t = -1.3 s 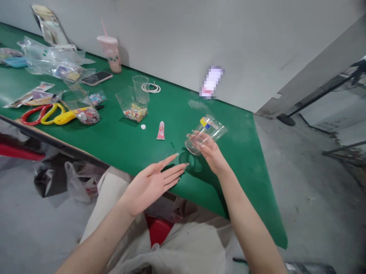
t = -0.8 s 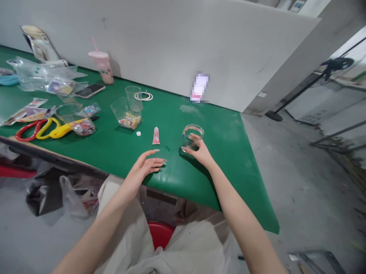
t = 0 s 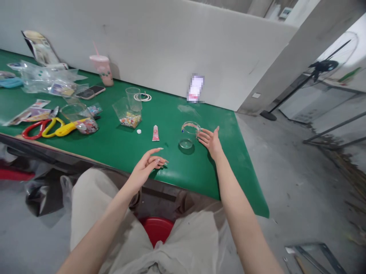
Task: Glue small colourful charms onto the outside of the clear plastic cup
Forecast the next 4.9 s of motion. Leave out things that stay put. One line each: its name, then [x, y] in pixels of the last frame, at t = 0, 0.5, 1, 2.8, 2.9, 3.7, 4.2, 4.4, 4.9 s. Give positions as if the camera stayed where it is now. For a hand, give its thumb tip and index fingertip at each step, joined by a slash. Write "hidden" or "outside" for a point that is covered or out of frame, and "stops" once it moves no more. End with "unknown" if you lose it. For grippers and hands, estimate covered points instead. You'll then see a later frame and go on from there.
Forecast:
left hand: [161, 159]/[160, 150] [192, 146]/[185, 126] [193, 146]/[188, 130] [125, 111]/[128, 111] unknown
right hand: [217, 127]/[201, 132] [190, 139]/[192, 127] [189, 140]/[190, 130] [210, 129]/[208, 139] [212, 128]/[207, 139] [208, 131]/[211, 129] stops

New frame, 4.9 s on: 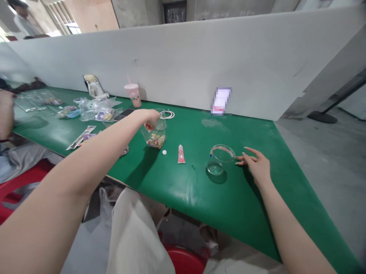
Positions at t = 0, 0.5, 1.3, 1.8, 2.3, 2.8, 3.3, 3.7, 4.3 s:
small pink glue tube: [181, 155] [181, 155] [181, 155] [181, 155] [181, 155] [181, 155] [181, 155] [180, 151] [184, 164]
small white square charm: hidden hidden [182, 177] [184, 175] [185, 174] [187, 173] [180, 176] [173, 170] [174, 166]
left hand: [153, 132]/[153, 132] [179, 142]/[177, 143] [180, 159]/[177, 165] [168, 153]/[170, 152] [182, 170]/[194, 174] [178, 172]/[191, 171] [170, 177]/[182, 174] [165, 178]/[170, 170] [174, 167]/[178, 165]
right hand: [242, 152]/[245, 148] [212, 162]/[192, 164] [183, 173]/[175, 169] [182, 182]/[180, 182] [189, 176]/[184, 173] [187, 174]/[189, 170] [191, 164]/[190, 164] [175, 152]/[187, 150] [185, 165]/[185, 168]

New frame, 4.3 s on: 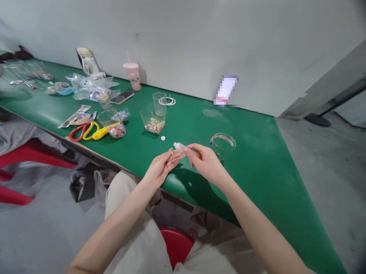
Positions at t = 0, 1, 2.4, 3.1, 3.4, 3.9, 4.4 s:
small pink glue tube: [182, 149] [203, 168] [202, 168] [203, 169] stops
small white square charm: [172, 151] [190, 165] stops
left hand: [172, 152]/[176, 151] [183, 162]/[192, 165] [182, 162]/[196, 164] [182, 162]/[195, 165] [182, 162]/[196, 164] [188, 167]/[196, 164] [192, 165]/[197, 164]
right hand: [184, 150]/[183, 153] [201, 167]/[199, 171] [199, 167]/[197, 171] [198, 167]/[197, 172] [198, 168]/[197, 173] [199, 169]/[198, 173] [200, 172]/[198, 173]

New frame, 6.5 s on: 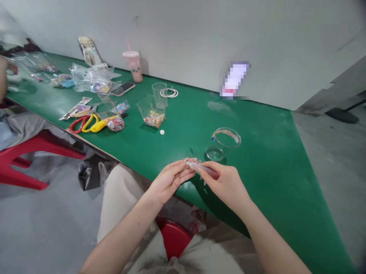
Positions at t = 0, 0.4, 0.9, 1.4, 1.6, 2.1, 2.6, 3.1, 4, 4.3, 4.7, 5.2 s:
small pink glue tube: [202, 169] [202, 169] [209, 161] [179, 138] [177, 135] [175, 134] [177, 136] stops
small white square charm: [187, 162] [187, 162] [182, 161] [157, 172] [158, 172] [159, 171] [171, 181] [174, 184] [183, 188] [183, 186] [186, 175] [193, 159]
left hand: [187, 162]/[194, 161] [187, 160]/[193, 160] [179, 161]/[186, 158] [155, 173]/[161, 164] [154, 173]/[161, 166] [156, 172]/[163, 165] [168, 180]/[175, 177] [174, 184]/[180, 183] [170, 181]/[187, 188] [172, 180]/[188, 186] [173, 169]/[190, 174] [181, 152]/[195, 160]
right hand: [198, 169]/[196, 170] [198, 171]/[195, 170] [209, 161]/[201, 164] [176, 132]/[173, 135] [171, 128]/[169, 132] [170, 138]/[170, 130] [175, 183]/[171, 176] [177, 185]/[175, 187] [186, 187]/[182, 187] [188, 185]/[183, 183] [243, 154]/[272, 130] [211, 155]/[222, 136]

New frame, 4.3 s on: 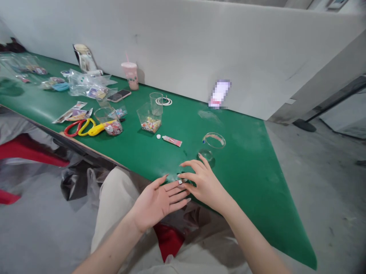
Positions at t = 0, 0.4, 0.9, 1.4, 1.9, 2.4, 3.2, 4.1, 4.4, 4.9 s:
clear plastic cup decorated with charms: [212, 147] [212, 147] [212, 147] [204, 155] [202, 155] [201, 156] [201, 156] [201, 155] [210, 149] [212, 148]
small white square charm: [180, 182] [182, 173] [187, 160] [189, 159] hidden hidden hidden hidden hidden hidden
left hand: [170, 177]/[184, 182] [171, 167]/[185, 173] [177, 153]/[189, 160] [178, 152]/[192, 161] [179, 153]/[193, 162] [179, 153]/[192, 163] [179, 153]/[193, 162] [179, 153]/[193, 162] [179, 153]/[193, 162] [184, 161]/[187, 164]
right hand: [185, 181]/[180, 179] [227, 152]/[246, 133] [203, 155]/[211, 140] [208, 163]/[206, 145] [208, 163]/[204, 148] [207, 164]/[202, 149] [207, 164]/[201, 150] [208, 164]/[202, 148] [208, 159]/[215, 141] [209, 152]/[212, 143]

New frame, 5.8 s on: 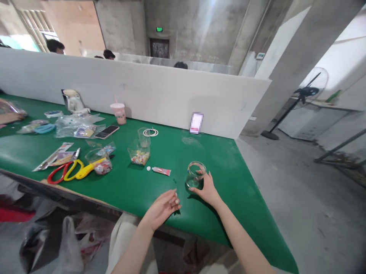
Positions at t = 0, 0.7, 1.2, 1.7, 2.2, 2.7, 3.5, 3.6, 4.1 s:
left hand: [176, 191]/[174, 196] [171, 189]/[169, 202] [159, 215]/[151, 236] [101, 220]/[103, 211] [126, 168]/[120, 162] [128, 167]/[121, 161] [149, 146]/[144, 150] [149, 146]/[145, 149] unknown
right hand: [190, 188]/[197, 170] [191, 185]/[197, 169] [192, 184]/[197, 169] [192, 183]/[197, 169] [198, 179]/[211, 162] [176, 199]/[172, 194] [162, 188]/[157, 178] stops

